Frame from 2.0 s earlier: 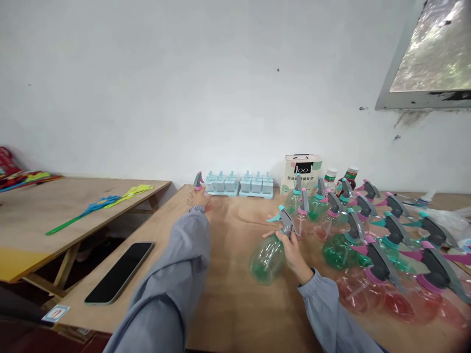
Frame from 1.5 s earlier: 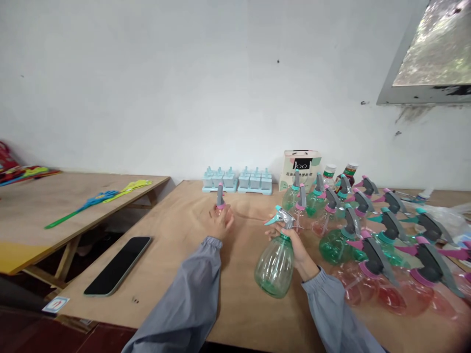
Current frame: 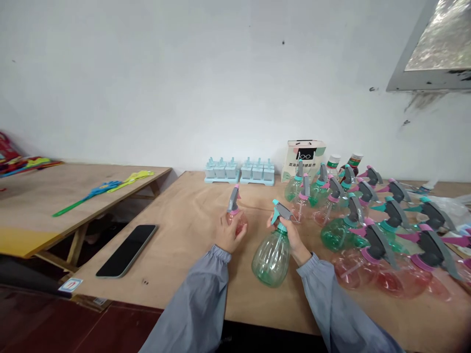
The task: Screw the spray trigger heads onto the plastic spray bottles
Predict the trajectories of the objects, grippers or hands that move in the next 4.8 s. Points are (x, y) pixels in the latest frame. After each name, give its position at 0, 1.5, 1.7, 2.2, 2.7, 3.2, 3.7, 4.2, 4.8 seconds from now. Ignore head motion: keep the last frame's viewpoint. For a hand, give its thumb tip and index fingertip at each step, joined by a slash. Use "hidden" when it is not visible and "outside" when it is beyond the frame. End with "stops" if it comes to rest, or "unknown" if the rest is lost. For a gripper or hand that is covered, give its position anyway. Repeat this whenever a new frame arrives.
pink spray bottle: (235, 214) (235, 213) (234, 214) (235, 213) (243, 220) (255, 227) (259, 234) (251, 242) (251, 252)
green spray bottle: (272, 253) (298, 242) (308, 237) (311, 232) stops
left hand: (244, 224)/(241, 212) (244, 224)/(242, 211) (244, 224)/(242, 211) (245, 223)/(242, 211) (256, 235)/(251, 219) (266, 246)/(260, 232) (260, 233)/(247, 208) (243, 210)/(249, 207) (245, 217)/(247, 214)
right hand: (278, 217)/(269, 216) (302, 220)/(298, 216) (309, 218)/(309, 213) (311, 237)/(337, 221) (248, 226)/(255, 207) (246, 223)/(252, 202) (252, 232)/(258, 212) (313, 248)/(321, 240) (309, 233)/(327, 221)

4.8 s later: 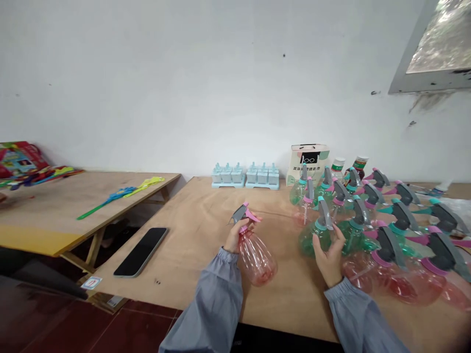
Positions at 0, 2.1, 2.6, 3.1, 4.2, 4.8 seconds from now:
pink spray bottle: (255, 252) (215, 225) (214, 203) (213, 186) stops
green spray bottle: (314, 234) (292, 235) (286, 233) (275, 232) (255, 239) (255, 246)
pink spray bottle: (305, 210) (305, 210) (305, 210) (305, 210) (304, 208) (292, 220)
left hand: (249, 218)/(251, 216) (223, 215)/(208, 200) unknown
right hand: (312, 235)/(330, 223) (285, 243)/(298, 226) (277, 247)/(295, 230) (267, 248)/(284, 229) (295, 214)/(319, 205) (284, 228)/(300, 216)

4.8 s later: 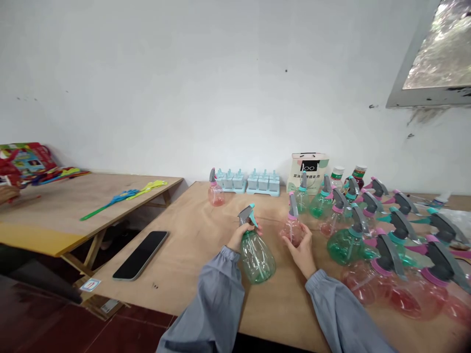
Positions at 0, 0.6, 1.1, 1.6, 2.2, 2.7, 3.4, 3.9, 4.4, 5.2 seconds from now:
green spray bottle: (256, 252) (257, 248) (258, 245) (249, 240) (208, 211) (208, 208) (208, 203) stops
pink spray bottle: (293, 227) (291, 229) (290, 228) (291, 230) (290, 229) (284, 231) (264, 237) (249, 242) (242, 252) (250, 253)
green spray bottle: (300, 196) (300, 196) (300, 196) (300, 196) (300, 196) (300, 196) (300, 196) (299, 199) (299, 195) (294, 233)
left hand: (254, 228)/(258, 222) (252, 224)/(253, 218) (252, 224)/(251, 219) (247, 218)/(244, 212) (213, 198)/(204, 194) unknown
right hand: (285, 236)/(301, 224) (284, 238)/(299, 225) (284, 238)/(299, 225) (284, 238)/(299, 226) (283, 239)/(296, 223) (279, 242)/(291, 226) (262, 252)/(269, 230) (290, 209)/(306, 202) (290, 200)/(308, 196) (290, 245)/(306, 229)

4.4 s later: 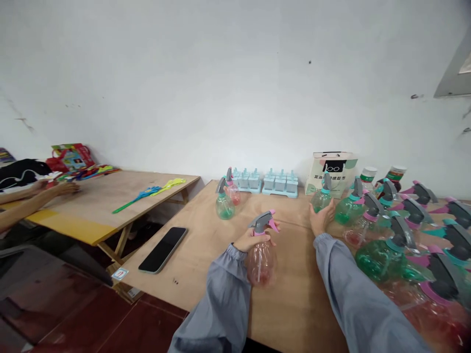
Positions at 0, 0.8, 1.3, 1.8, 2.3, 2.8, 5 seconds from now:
pink spray bottle: (261, 257) (270, 258) (275, 253) (274, 255) (269, 254) (208, 231) (215, 218)
green spray bottle: (322, 198) (319, 241) (317, 242) (317, 241) (316, 241) (315, 242) (290, 259)
left hand: (270, 238)/(278, 222) (275, 234)/(278, 227) (275, 228)/(275, 224) (276, 232)/(275, 229) (278, 227)/(276, 222) (214, 209)/(209, 202) (281, 220)/(282, 216)
right hand: (310, 203)/(331, 199) (313, 253)/(331, 237) stops

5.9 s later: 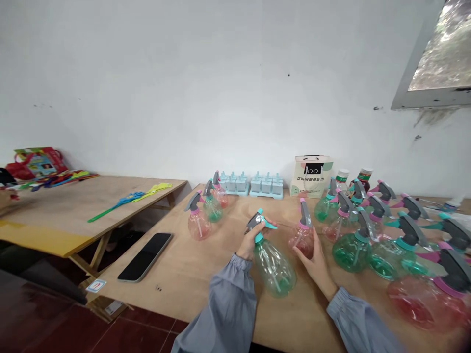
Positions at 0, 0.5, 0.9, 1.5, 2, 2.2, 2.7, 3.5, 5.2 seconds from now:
green spray bottle: (273, 263) (272, 260) (273, 254) (275, 260) (193, 255) (183, 247) (182, 240) stops
pink spray bottle: (302, 236) (302, 236) (301, 236) (301, 237) (301, 238) (301, 236) (298, 241) (268, 250) (269, 254)
green spray bottle: (352, 248) (352, 248) (352, 248) (352, 248) (352, 248) (352, 248) (352, 248) (344, 245) (309, 238)
left hand: (265, 221)/(268, 224) (262, 219)/(263, 225) (258, 218)/(262, 220) (264, 220)/(266, 225) (196, 224)/(188, 225) (185, 222)/(175, 221) (223, 227)/(198, 211) (266, 221)/(263, 215) (259, 217)/(263, 219)
right hand: (295, 246)/(312, 227) (293, 248)/(311, 229) (294, 247)/(310, 229) (292, 249)/(308, 231) (293, 249)/(307, 230) (293, 248)/(307, 231) (288, 254)/(305, 234) (334, 237)/(357, 229) (301, 245)/(318, 228)

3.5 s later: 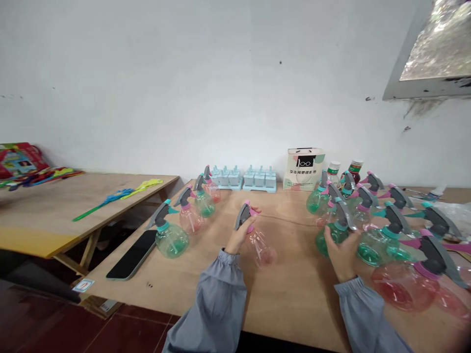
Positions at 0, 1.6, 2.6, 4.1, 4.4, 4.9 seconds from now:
pink spray bottle: (258, 242) (256, 247) (241, 221) (226, 188) stops
green spray bottle: (333, 235) (300, 229) (299, 229) (274, 236) (263, 239) (259, 249)
left hand: (257, 214)/(254, 208) (249, 211)/(254, 212) (249, 230)/(238, 215) (280, 226)/(269, 204) (265, 221)/(261, 205) (254, 222)/(257, 216)
right hand: (325, 227)/(346, 219) (292, 237)/(309, 220) (292, 237)/(309, 220) (268, 249)/(280, 225) (311, 221)/(338, 210) (317, 220)/(340, 212)

